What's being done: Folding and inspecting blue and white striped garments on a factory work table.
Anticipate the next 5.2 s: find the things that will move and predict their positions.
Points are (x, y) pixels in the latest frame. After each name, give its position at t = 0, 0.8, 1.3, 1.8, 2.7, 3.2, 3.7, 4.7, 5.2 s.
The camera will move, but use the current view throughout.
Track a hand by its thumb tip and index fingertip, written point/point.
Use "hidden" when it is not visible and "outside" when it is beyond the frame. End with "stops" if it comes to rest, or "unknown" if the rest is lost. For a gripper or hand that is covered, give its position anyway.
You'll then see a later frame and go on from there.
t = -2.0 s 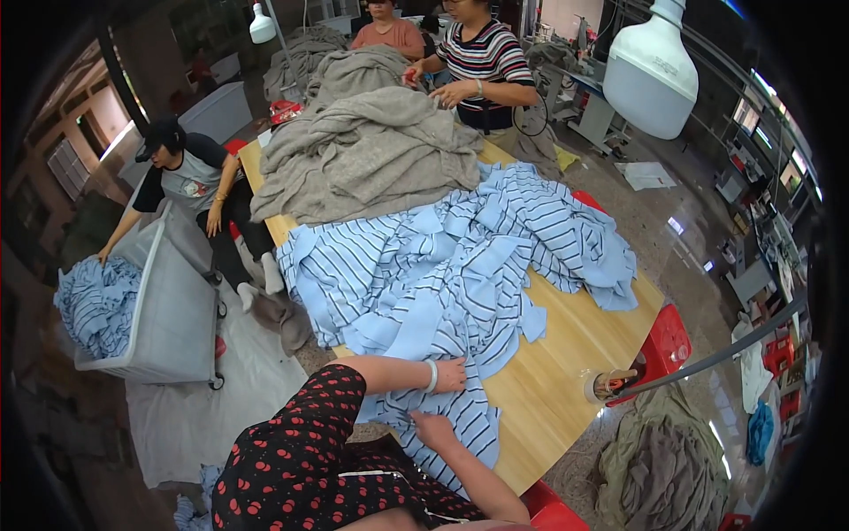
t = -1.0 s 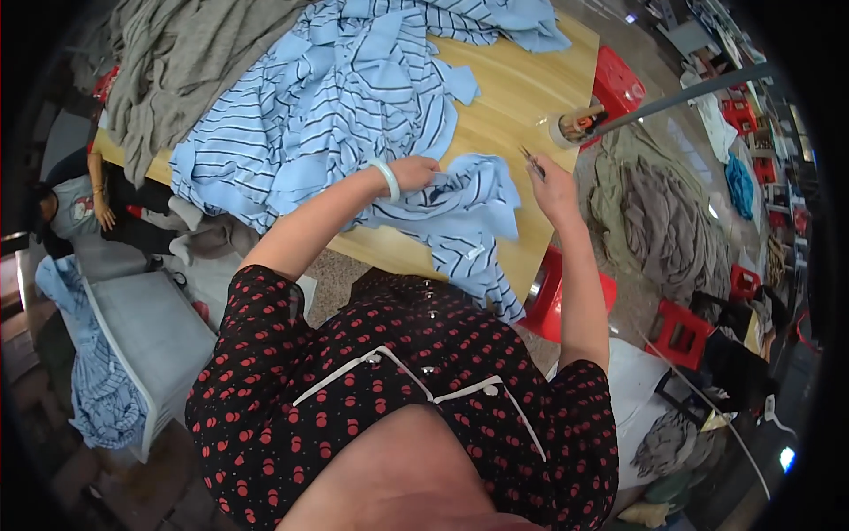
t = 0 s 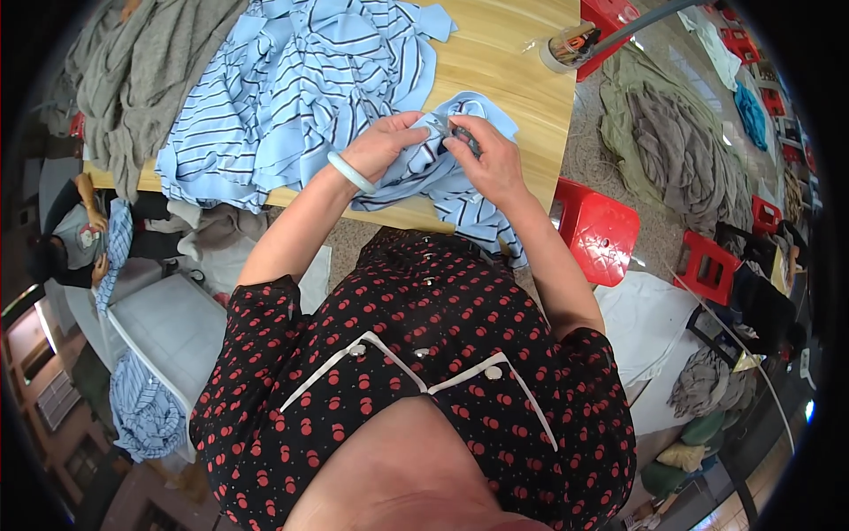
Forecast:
blue striped cardigan: (448, 175) (439, 164) stops
metal thread snips: (459, 133) (471, 105) (450, 126) (457, 124) (465, 114) (450, 121) (450, 108) (448, 122) (457, 90)
left hand: (429, 133)/(442, 129) (425, 130)/(435, 134) (415, 123)/(425, 121) (418, 123)/(428, 120) (409, 119)/(418, 123) (417, 122)/(429, 122) (425, 130)/(435, 131) (419, 119)/(429, 123) (421, 122)/(430, 132)
right hand: (451, 144)/(456, 122) (455, 120)/(463, 101) (442, 136)/(448, 117) (448, 133)/(454, 119) (453, 122)/(464, 103) (443, 134)/(449, 115) (444, 126)/(447, 114) (440, 133)/(448, 115) (441, 108)/(449, 86)

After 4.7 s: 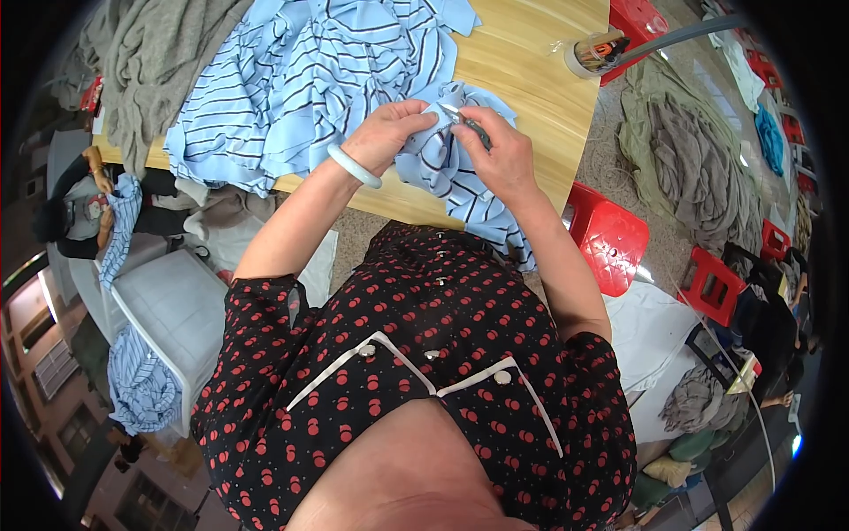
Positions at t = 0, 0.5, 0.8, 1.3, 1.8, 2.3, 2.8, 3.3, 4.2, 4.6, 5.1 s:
blue striped cardigan: (451, 162) (452, 158) (455, 152) (443, 159) (424, 140) (417, 146) (405, 124) (407, 160) (407, 181) (412, 180) (414, 184)
metal thread snips: (464, 122) (476, 89) (490, 85) (456, 118) (533, 114) (525, 112) (531, 115) (537, 118) stops
left hand: (435, 117)/(444, 122) (436, 120)/(445, 130) (428, 125)/(437, 133) (424, 109)/(436, 119) (287, 99)/(290, 83) (288, 127)/(285, 139) (241, 33)/(233, 29) (382, 179)/(363, 151) (391, 142)/(386, 141) (404, 139)/(404, 146) (402, 144)/(403, 155)
right hand: (455, 133)/(465, 114) (458, 107)/(468, 84) (470, 97)/(484, 79) (451, 132)/(460, 110) (528, 120)/(537, 115) (524, 117)/(524, 103) (504, 80)/(485, 62) (411, 196)/(403, 192) (408, 158)/(401, 152) (418, 154)/(415, 148) (416, 153)/(416, 141)

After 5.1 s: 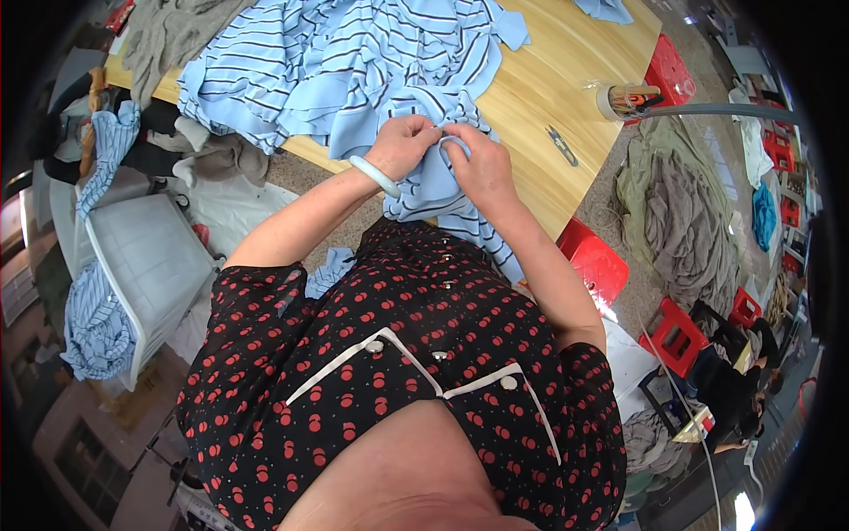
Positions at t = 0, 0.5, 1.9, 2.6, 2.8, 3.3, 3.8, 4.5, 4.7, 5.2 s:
blue striped cardigan: (438, 175) (438, 181) (427, 172) (419, 165) (430, 168) (429, 170) (429, 171) (438, 178) (433, 170) (420, 165)
left hand: (437, 134)/(433, 145) (437, 148)/(429, 146) (395, 156)/(388, 154) (424, 154)/(414, 151) (439, 148)/(425, 148) (428, 139)/(420, 138) (426, 143)/(419, 141) (424, 138)/(423, 134) (424, 129)/(421, 129) (384, 116)/(393, 126)
right hand: (450, 146)/(452, 135) (450, 148)/(447, 139) (425, 181)/(428, 175) (434, 164)/(430, 157) (441, 157)/(437, 149) (436, 147)/(437, 137) (436, 140)/(436, 137) (444, 137)/(443, 132) (447, 135)/(446, 128) (454, 140)/(454, 129)

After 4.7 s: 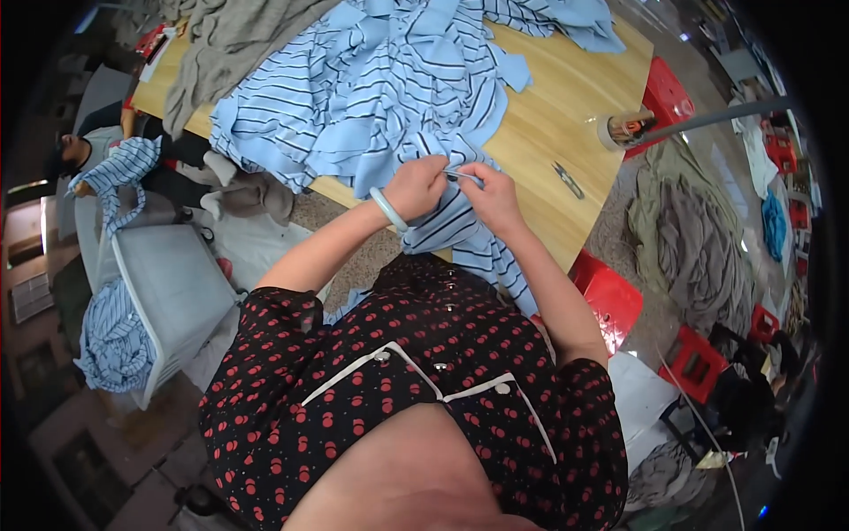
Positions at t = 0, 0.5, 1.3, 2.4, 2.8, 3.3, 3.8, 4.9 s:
blue striped cardigan: (451, 212) (438, 207) (434, 203) (437, 215) (437, 199) (438, 210) stops
left hand: (442, 175)/(439, 174) (406, 163)/(415, 172) (389, 172)/(398, 171) (403, 168)/(401, 171) (413, 162)/(409, 163) (421, 168)/(417, 174) (422, 176)/(413, 174) (398, 177)/(399, 175)
right hand: (462, 179)/(462, 173) (468, 184)/(468, 174) (436, 162)/(431, 157) (412, 185)/(412, 182) (423, 178)/(414, 168) (427, 176)/(427, 166) (432, 171)/(428, 164) (434, 190)/(430, 181)

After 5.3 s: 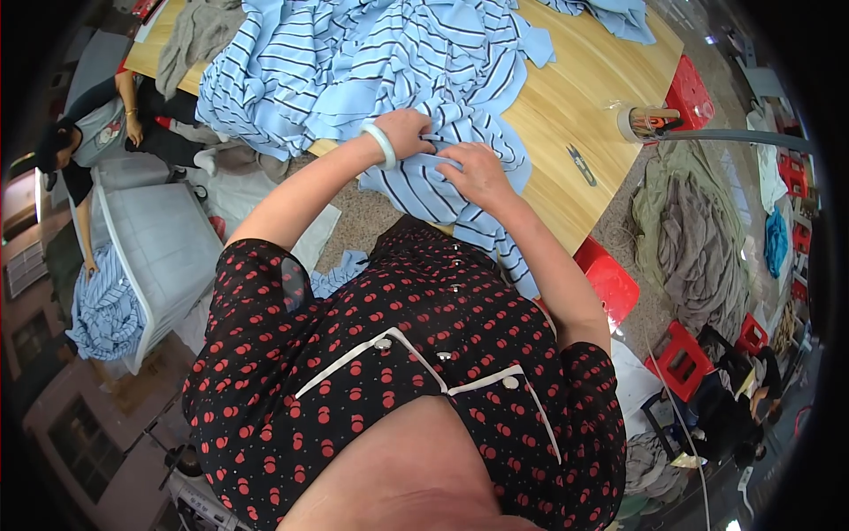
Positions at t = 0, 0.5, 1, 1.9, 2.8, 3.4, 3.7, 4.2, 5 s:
blue striped cardigan: (444, 183) (444, 181) (445, 179) (450, 181) (451, 185) (452, 177) (459, 185) (459, 174) (464, 178)
left hand: (429, 147)/(423, 136) (438, 135)/(419, 143) (443, 128)/(436, 140) (441, 136)/(437, 134) (447, 138)/(445, 140) (456, 138)/(461, 140) (479, 135)/(465, 139) (475, 125)/(469, 133) (476, 131)/(475, 137)
right hand: (443, 167)/(444, 162) (447, 151)/(445, 147) (455, 141)/(453, 136) (461, 140)/(457, 131) (471, 152)/(469, 147) (480, 138)/(473, 131) (489, 137)/(484, 131) stops

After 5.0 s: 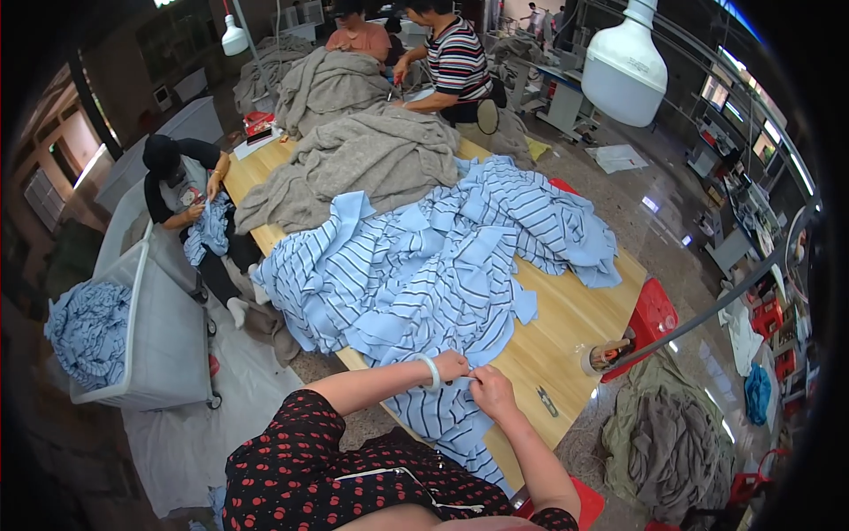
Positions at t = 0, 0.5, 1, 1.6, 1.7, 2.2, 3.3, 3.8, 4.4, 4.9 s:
blue striped cardigan: (448, 409) (450, 406) (455, 418) (455, 417) (453, 423) (457, 420) outside outside hidden hidden
blue striped cardigan: (454, 303) (454, 303) (454, 303) (454, 303) (454, 303) (454, 303) (454, 303) (454, 303) (448, 326) (450, 313)
right hand: (476, 381)/(474, 377) (475, 376)/(473, 373) (479, 384)/(473, 378) (482, 377)/(477, 368) (482, 379)/(477, 371) (486, 377)/(484, 371) (417, 439)/(412, 437) (473, 425)/(468, 426) (468, 320)/(471, 318) (484, 261)/(483, 264)

